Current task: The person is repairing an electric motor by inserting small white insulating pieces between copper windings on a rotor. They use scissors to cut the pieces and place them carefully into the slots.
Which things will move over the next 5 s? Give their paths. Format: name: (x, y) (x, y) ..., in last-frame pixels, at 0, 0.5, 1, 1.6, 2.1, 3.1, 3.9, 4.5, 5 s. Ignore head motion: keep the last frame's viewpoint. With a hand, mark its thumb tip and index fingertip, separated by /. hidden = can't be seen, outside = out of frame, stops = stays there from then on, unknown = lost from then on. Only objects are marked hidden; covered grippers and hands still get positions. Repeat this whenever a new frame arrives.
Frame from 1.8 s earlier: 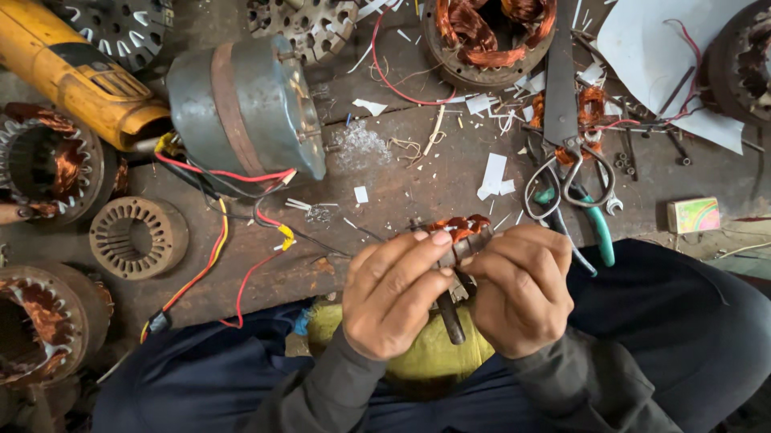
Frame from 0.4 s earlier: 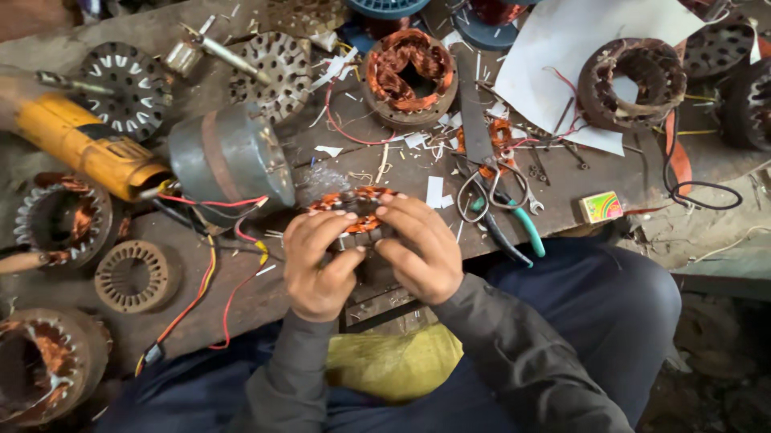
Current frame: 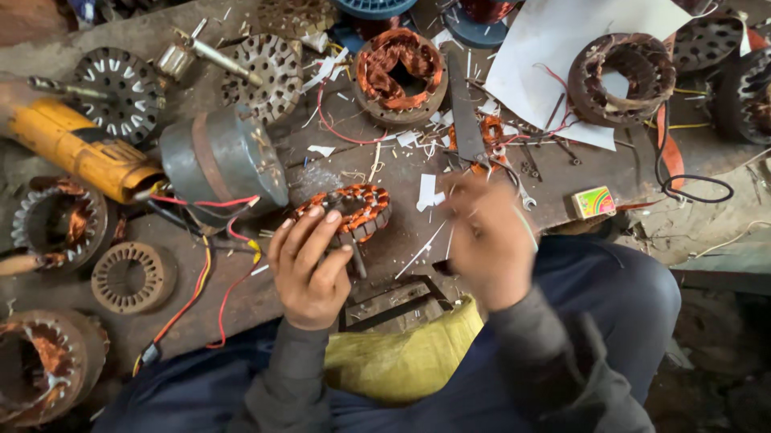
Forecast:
copper-wound rotor with shaft: (343, 214) (324, 206) stops
large metal scissors: (469, 135) (472, 133) (520, 169) (588, 145) (603, 149) (579, 204) (449, 271) (448, 272) (459, 239)
white insulating paper piece: (426, 190) (426, 190) hidden hidden hidden (441, 185) (426, 202) (419, 205) (365, 215)
left hand: (341, 243)/(343, 248) (370, 275)/(368, 278) (469, 225)/(452, 184) (457, 223)/(456, 185) (454, 227)/(459, 195) (418, 205)/(418, 184) (405, 221)/(396, 194) (402, 221)/(395, 198) (365, 221)/(353, 189)
right hand: (457, 219)/(443, 210) (472, 181)/(497, 138) (535, 209)/(556, 164) (565, 194)/(590, 163) (585, 211)/(602, 193) (610, 278)/(540, 223) (434, 350)/(435, 287) (432, 340)/(431, 287) (444, 308)/(454, 254)

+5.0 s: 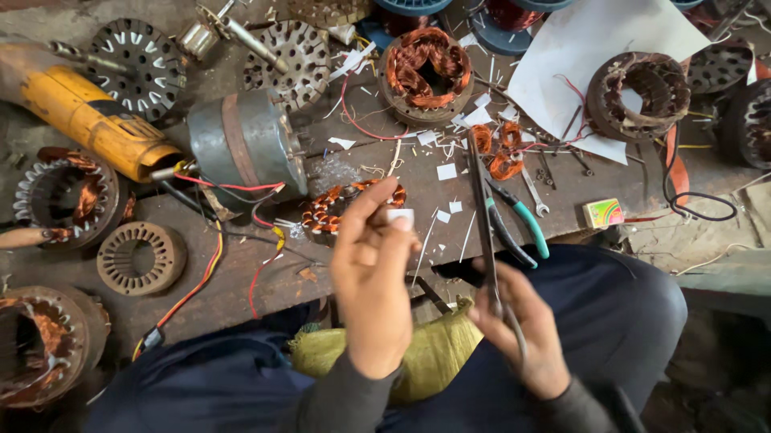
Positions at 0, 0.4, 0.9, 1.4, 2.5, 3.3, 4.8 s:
copper-wound rotor with shaft: (347, 209) (347, 209) (347, 209) (347, 209) (347, 209) (347, 209) (395, 201)
large metal scissors: (487, 247) (450, 198) (443, 196) stops
white insulating paper piece: (400, 218) (381, 246) (419, 288) (430, 300) (426, 278) (426, 299) (472, 271)
left hand: (408, 224)/(395, 189) (374, 257)/(372, 243) (409, 295)/(409, 283) (427, 306)/(430, 296) (436, 306)/(418, 277) (415, 300)/(414, 295) (421, 229)/(431, 188)
right hand: (470, 316)/(481, 262) (470, 245)/(470, 200) (434, 288)/(432, 263) (433, 308)/(436, 297) (450, 297)/(433, 283) (433, 309)/(437, 288) (472, 273)/(481, 259)

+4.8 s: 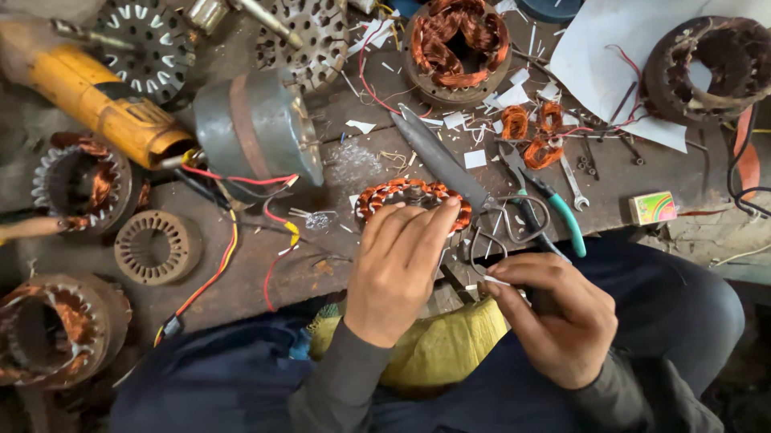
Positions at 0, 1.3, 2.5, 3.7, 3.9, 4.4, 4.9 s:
copper-wound rotor with shaft: (412, 207) (421, 208) (414, 216) (399, 211) (411, 231) (416, 234) (419, 236)
white insulating paper piece: (495, 280) (485, 252) hidden (472, 247) (473, 261) hidden hidden
left hand: (440, 235)/(452, 194) (454, 244)/(466, 214) (460, 242)/(463, 217) (409, 235)/(413, 220) (409, 239)/(395, 217) (408, 243)/(391, 216) (408, 243)/(390, 213)
right hand: (495, 282)/(506, 269) (481, 262)/(485, 220) (472, 260)/(474, 205) (477, 253)/(486, 230) (483, 259)/(493, 251) (448, 249)/(438, 226) (445, 247)/(439, 231)

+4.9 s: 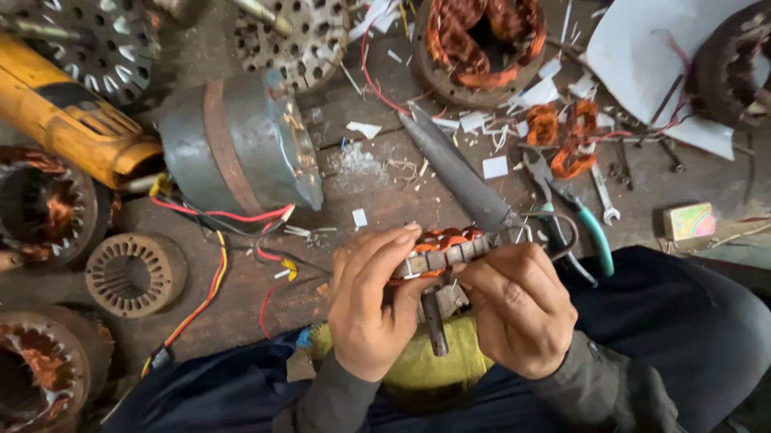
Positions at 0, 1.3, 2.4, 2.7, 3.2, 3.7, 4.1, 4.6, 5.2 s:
copper-wound rotor with shaft: (436, 256) (436, 260) (438, 254) (439, 254) (439, 255) (447, 252) (445, 252) (447, 250) (451, 250)
white insulating paper piece: hidden (480, 306) (463, 287) (463, 288) (466, 287) (481, 280) (481, 282) (482, 280) (490, 279)
left hand: (426, 270)/(408, 246) (437, 282)/(440, 281) (446, 287)/(446, 287) (447, 287)/(446, 288) (450, 289)/(447, 289) (462, 293)/(466, 288) (467, 296)/(470, 290) (471, 298)/(472, 289) (475, 296)/(478, 291)
right hand: (468, 274)/(464, 263) (486, 304)/(504, 299) (475, 300)/(478, 292) (473, 301)/(478, 292) (479, 296)/(483, 290) (488, 294)/(496, 283) (485, 299)/(493, 288) (487, 296)/(494, 286) (490, 294)/(504, 283)

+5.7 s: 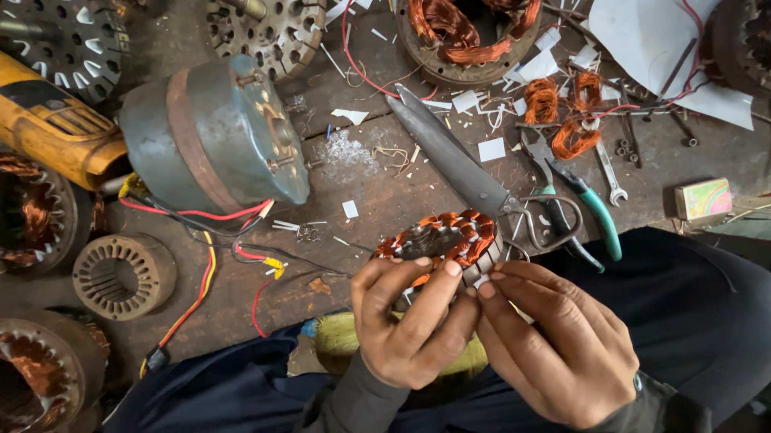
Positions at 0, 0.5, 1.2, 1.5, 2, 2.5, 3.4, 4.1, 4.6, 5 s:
copper-wound rotor with shaft: (438, 250) (439, 250) (436, 255) (434, 251) (438, 250) (436, 253) (440, 265) (433, 260) (428, 266) (441, 272)
white insulating paper piece: (481, 281) (478, 276) (472, 274) (471, 273) (472, 268) (465, 265) (461, 279) (460, 280) (462, 286) (493, 274)
left hand: (469, 298)/(471, 293) (464, 296)/(454, 295) (434, 277)/(434, 280) (431, 280)/(434, 272) (434, 275)/(436, 265) (419, 273)/(430, 249) (420, 284)/(420, 263) (424, 282)/(421, 274) (429, 299)/(413, 282) (470, 311)/(444, 291)
right hand: (482, 298)/(493, 288) (489, 296)/(489, 279) (494, 299)/(476, 279) (490, 293)/(470, 277) (496, 289)/(474, 268) (488, 281)/(470, 270) (461, 290)/(478, 272) (465, 274)/(479, 272) (470, 281)/(498, 260) (509, 286)/(497, 277)

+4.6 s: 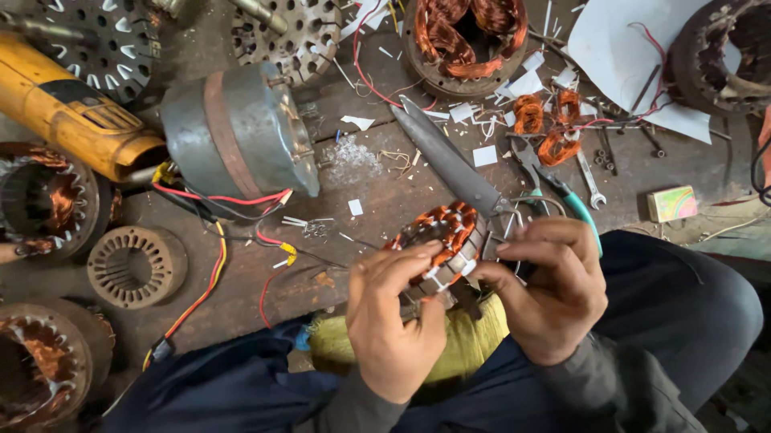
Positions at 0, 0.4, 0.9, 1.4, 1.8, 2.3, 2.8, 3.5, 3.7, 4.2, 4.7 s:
copper-wound rotor with shaft: (436, 249) (445, 259) (452, 259) (453, 256) (446, 255) (433, 255) (413, 258) stops
white insulating paper piece: (467, 267) (494, 263) hidden hidden hidden (465, 271) (432, 278) stops
left hand: (435, 282)/(424, 261) (473, 296)/(451, 272) (482, 297)/(468, 272) (480, 303)/(473, 254) (489, 294)/(466, 254) (435, 294)/(433, 250) (439, 290)/(405, 254) (441, 295)/(407, 265) stops
right hand: (473, 266)/(499, 246) (509, 273)/(497, 265) (526, 265)/(501, 262) (528, 265)/(501, 259) (516, 263)/(498, 260) (476, 282)/(499, 244) (443, 289)/(456, 254) (438, 293)/(456, 261) (439, 293)/(456, 262) (437, 296)/(454, 269) (437, 289)/(456, 263)

